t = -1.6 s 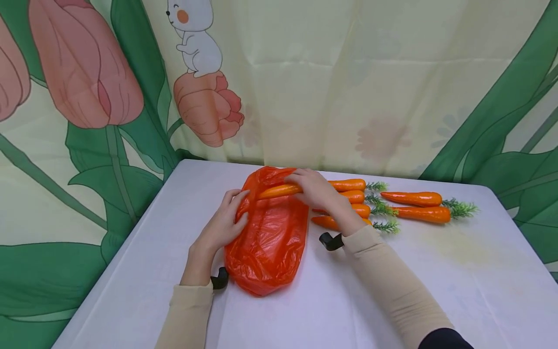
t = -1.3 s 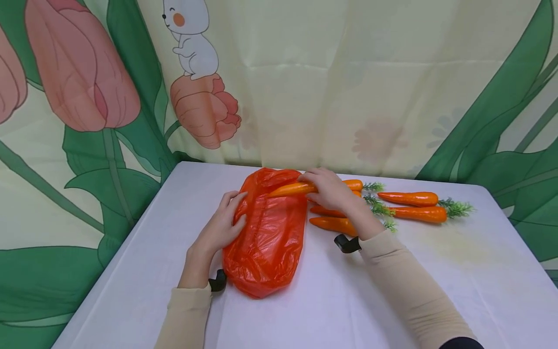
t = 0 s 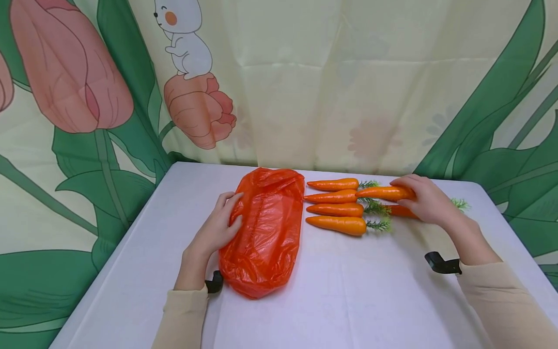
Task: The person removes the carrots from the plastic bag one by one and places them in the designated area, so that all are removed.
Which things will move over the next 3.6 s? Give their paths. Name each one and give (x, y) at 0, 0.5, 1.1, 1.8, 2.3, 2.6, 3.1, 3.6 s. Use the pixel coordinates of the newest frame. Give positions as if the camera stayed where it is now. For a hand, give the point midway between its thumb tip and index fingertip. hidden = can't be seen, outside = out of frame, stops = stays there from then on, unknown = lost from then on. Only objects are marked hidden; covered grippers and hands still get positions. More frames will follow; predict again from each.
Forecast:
orange artificial carrot: (387, 193) (405, 206) (416, 218) (418, 227) stops
right hand: (399, 195) (417, 207) (429, 220) (428, 230) (439, 231) (439, 231) (434, 227) (427, 222)

